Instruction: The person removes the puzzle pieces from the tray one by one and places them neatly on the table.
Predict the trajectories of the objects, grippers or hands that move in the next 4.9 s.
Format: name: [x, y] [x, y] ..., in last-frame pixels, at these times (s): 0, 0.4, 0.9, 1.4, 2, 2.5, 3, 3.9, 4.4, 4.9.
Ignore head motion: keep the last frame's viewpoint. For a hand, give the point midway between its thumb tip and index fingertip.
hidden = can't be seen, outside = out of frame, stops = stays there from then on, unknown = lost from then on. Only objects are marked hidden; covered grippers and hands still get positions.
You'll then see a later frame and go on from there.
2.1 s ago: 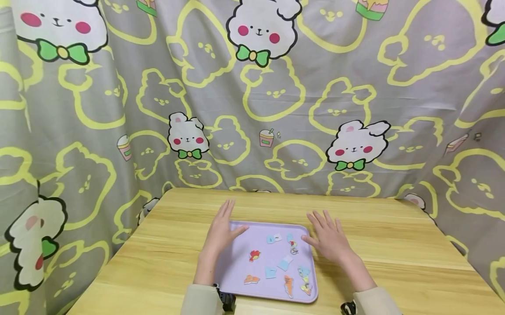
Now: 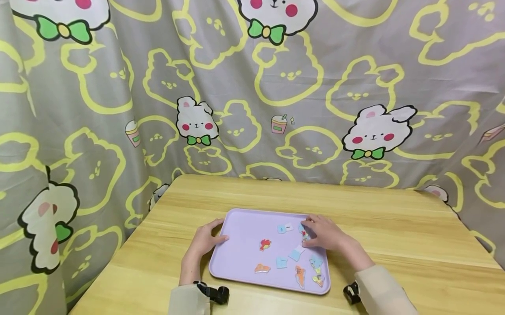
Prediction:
long blue and red puzzle piece: [304, 234] [304, 233] [304, 233] [303, 228] [310, 225] [321, 224] [334, 226] [337, 234] [338, 237] [338, 238]
right hand: [303, 236] [303, 236] [303, 236] [302, 230] [310, 228] [322, 228] [334, 230] [336, 238] stops

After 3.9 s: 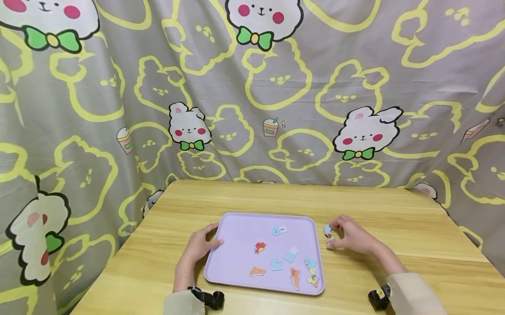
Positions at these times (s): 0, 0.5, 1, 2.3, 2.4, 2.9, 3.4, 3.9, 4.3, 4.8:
blue and yellow puzzle piece: [312, 272] [312, 272] [312, 272] [312, 272] [312, 272] [311, 271] [308, 266] [304, 252] [309, 249] [323, 245]
right hand: [329, 238] [329, 242] [329, 239] [310, 272] [309, 273] [309, 276] [306, 270] [304, 254] [308, 251] [322, 246]

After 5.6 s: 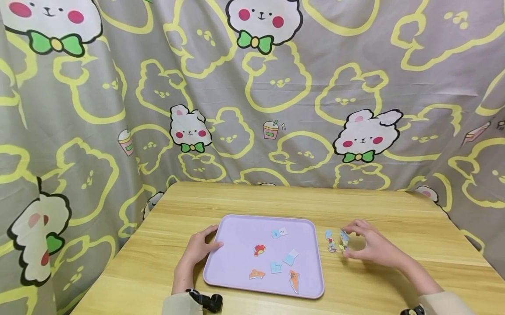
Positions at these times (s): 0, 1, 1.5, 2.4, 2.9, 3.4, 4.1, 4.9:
right hand: [344, 244] [346, 246] [347, 248] [332, 248] [307, 262] [296, 278] [292, 286] [291, 277]

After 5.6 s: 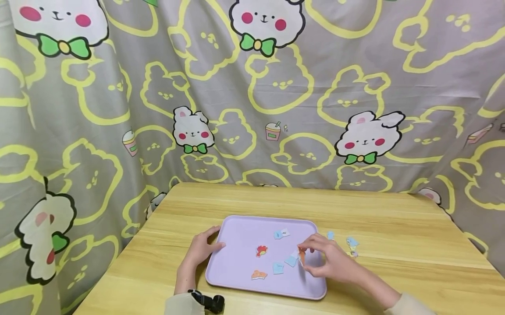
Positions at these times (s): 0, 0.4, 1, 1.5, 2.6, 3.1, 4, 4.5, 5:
long orange puzzle piece: [302, 258] [315, 253] [341, 249] [360, 247] [369, 250] stops
right hand: [302, 260] [316, 255] [342, 250] [360, 249] [370, 252] [372, 251] [362, 247] [341, 244] [319, 246]

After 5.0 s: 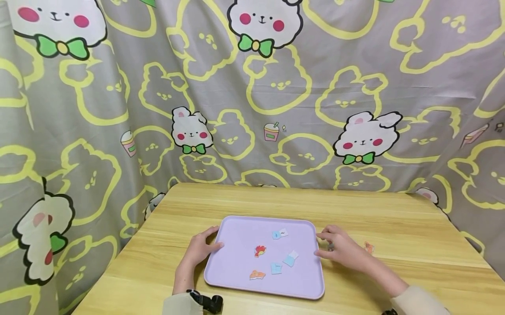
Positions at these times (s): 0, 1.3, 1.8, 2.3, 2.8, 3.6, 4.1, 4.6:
blue and lavender puzzle piece: [291, 258] [291, 257] [291, 249] [293, 243] [313, 239] [349, 238] [369, 241] [383, 244]
right hand: [317, 246] [293, 261] [291, 252] [295, 245] [315, 242] [350, 242] [372, 244] [386, 247]

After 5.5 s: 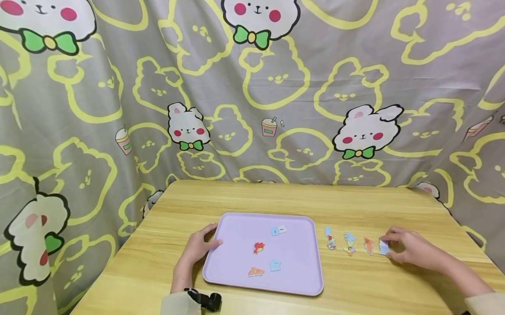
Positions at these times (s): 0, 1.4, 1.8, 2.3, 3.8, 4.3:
right hand: [386, 251] [350, 247] [320, 249] [289, 257] [275, 270] [273, 260]

